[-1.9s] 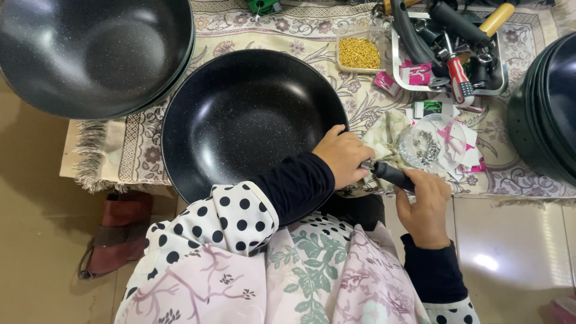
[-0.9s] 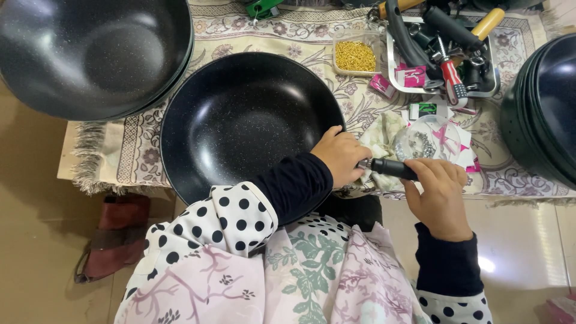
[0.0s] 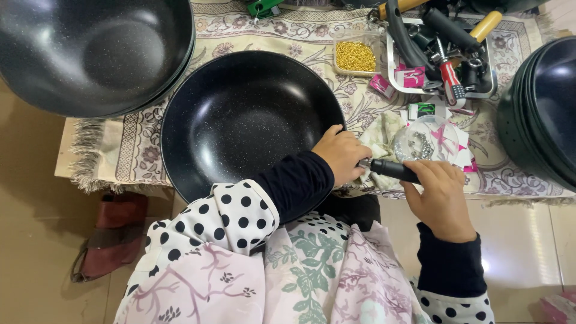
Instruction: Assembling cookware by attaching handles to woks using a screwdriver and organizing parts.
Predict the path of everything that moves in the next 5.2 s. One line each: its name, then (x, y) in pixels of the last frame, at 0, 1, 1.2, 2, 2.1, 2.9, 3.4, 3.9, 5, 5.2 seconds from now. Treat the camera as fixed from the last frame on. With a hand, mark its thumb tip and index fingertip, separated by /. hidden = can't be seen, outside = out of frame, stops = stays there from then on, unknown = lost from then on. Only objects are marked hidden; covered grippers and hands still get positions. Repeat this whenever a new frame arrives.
black cylindrical handle grip: (401, 171) (394, 189) (393, 190) (399, 182) (400, 182) (397, 181) (394, 181) (393, 180) (401, 170) (403, 170)
right hand: (407, 182)/(407, 165) (390, 197)/(396, 179) (388, 197)/(395, 178) (404, 192)/(403, 173) (404, 192)/(404, 173) (398, 190)/(396, 171) (394, 191)/(392, 171) (388, 188)/(386, 167) (424, 186)/(440, 168) (430, 184)/(444, 167)

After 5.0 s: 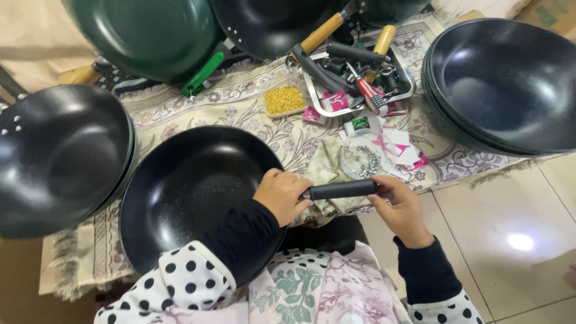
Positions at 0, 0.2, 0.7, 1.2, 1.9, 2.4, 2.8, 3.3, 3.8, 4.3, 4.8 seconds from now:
green end cap with ring bolt: hidden hidden hidden hidden hidden hidden hidden (364, 19) (396, 32) (341, 91) (328, 107)
red flag-patterned screwdriver: (366, 90) (366, 90) (366, 90) (364, 87) (372, 81) (375, 93) (378, 102) (381, 114) (381, 114) (381, 114) (376, 103)
left hand: (310, 204)/(310, 184) (311, 206)/(310, 182) (345, 180)/(339, 156) (341, 135)/(336, 118) (334, 115)/(330, 116) (336, 114)/(334, 116) (335, 116)/(334, 116) (336, 114)/(337, 110) (333, 93)/(331, 79) (332, 114)/(337, 101) (321, 121)/(324, 116)
right hand: (368, 197)/(375, 176) (371, 194)/(376, 175) (392, 126)/(391, 116) (361, 95)/(365, 76) (372, 85)/(376, 75) (337, 69)/(333, 67) (332, 61)/(330, 60) (363, 28)/(358, 6) (384, 44)/(413, 16) (381, 77)/(391, 56) (365, 116)/(375, 109)

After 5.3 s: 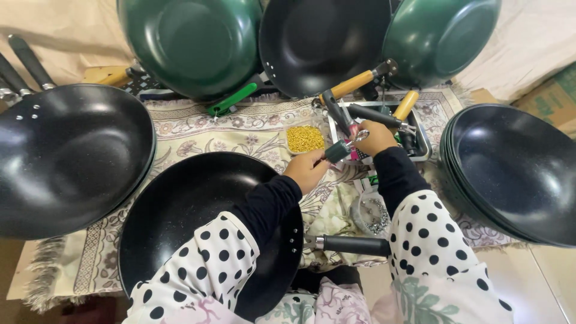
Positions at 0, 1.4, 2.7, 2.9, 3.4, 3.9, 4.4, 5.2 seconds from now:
black speckled wok: (211, 237) (211, 237) (203, 227) (202, 225) (202, 225) (205, 227) stops
green end cap with ring bolt: (337, 152) (368, 282) (451, 284) (443, 282) (429, 266) (406, 250) (400, 248) (396, 245)
left hand: (328, 163)/(333, 159) (306, 276)/(305, 262) (359, 252)/(363, 246) (362, 252)/(372, 238) (366, 251)/(382, 232) (380, 254)/(379, 235) (381, 253)/(379, 236) (380, 257)/(378, 231)
right hand: (347, 136)/(357, 131) (368, 286)/(372, 265) (448, 298)/(453, 273) (443, 295)/(445, 270) (427, 275)/(431, 255) (406, 256)/(404, 238) (400, 257)/(401, 239) (397, 255)/(397, 235)

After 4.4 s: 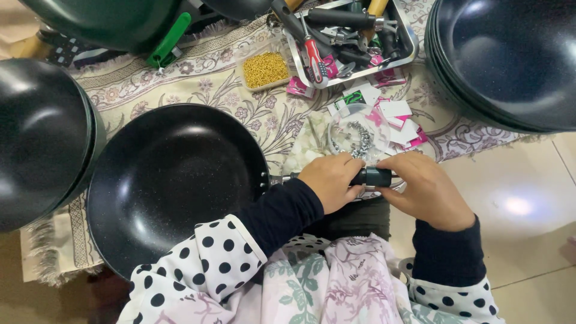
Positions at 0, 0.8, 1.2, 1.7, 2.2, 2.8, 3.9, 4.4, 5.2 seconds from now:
left hand: (361, 186)/(357, 168) (363, 190)/(360, 162) (362, 190)/(364, 161) (363, 189)/(362, 163) (363, 189)/(364, 163) (363, 190)/(363, 164) (341, 174)/(344, 154) (294, 188)/(296, 165) (295, 185)/(294, 172)
right hand: (380, 187)/(379, 167) (376, 185)/(374, 164) (381, 187)/(382, 152) (403, 186)/(404, 173) (403, 172)/(407, 166) (394, 173)/(395, 164) (397, 165)/(392, 174) (398, 162)/(392, 159) (399, 175)/(397, 158)

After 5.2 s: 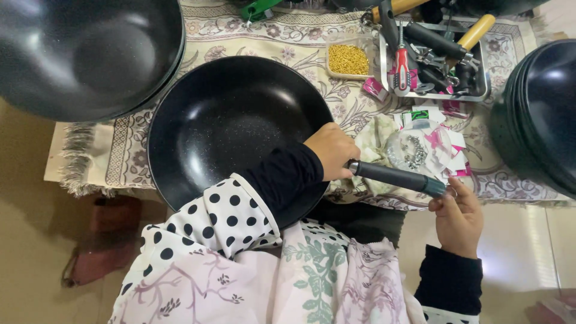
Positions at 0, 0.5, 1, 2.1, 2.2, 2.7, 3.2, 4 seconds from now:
right hand: (446, 195)/(450, 179) (455, 188)/(447, 186) (455, 186)/(453, 181) (447, 194)/(446, 174) (447, 194)/(447, 173) (449, 193)/(446, 174) (451, 179)/(439, 187) (440, 193)/(448, 171)

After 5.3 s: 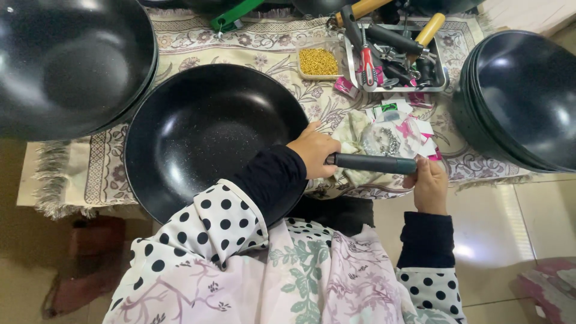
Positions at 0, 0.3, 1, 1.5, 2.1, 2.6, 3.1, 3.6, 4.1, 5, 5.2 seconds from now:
black cylindrical handle grip: (365, 163) (365, 163) (365, 163) (365, 163) (365, 163) (365, 163) (365, 163) (365, 163) (365, 163) (371, 180) (368, 179)
green end cap with ring bolt: (407, 167) (407, 164) (405, 177) (404, 177) (404, 177) (403, 177) (403, 179) (402, 182) (402, 180) (399, 184) (398, 184)
left hand: (336, 169)/(340, 152) (337, 169)/(340, 151) (334, 176)/(337, 157) (334, 176)/(337, 157) (333, 176)/(336, 157) (332, 176)/(336, 158) (332, 176)/(335, 158) (332, 179)/(335, 160) (330, 177)/(334, 158) (381, 204)/(395, 172) (389, 196)/(395, 173)
right hand: (426, 158)/(412, 167) (423, 153)/(411, 164) (420, 180)/(426, 169) (414, 192)/(425, 171) (415, 190)/(423, 171) (422, 179)/(415, 173) (422, 175)/(416, 181) (418, 177)/(413, 185) (419, 183)/(422, 172) (402, 187)/(406, 175) (407, 184)/(406, 175)

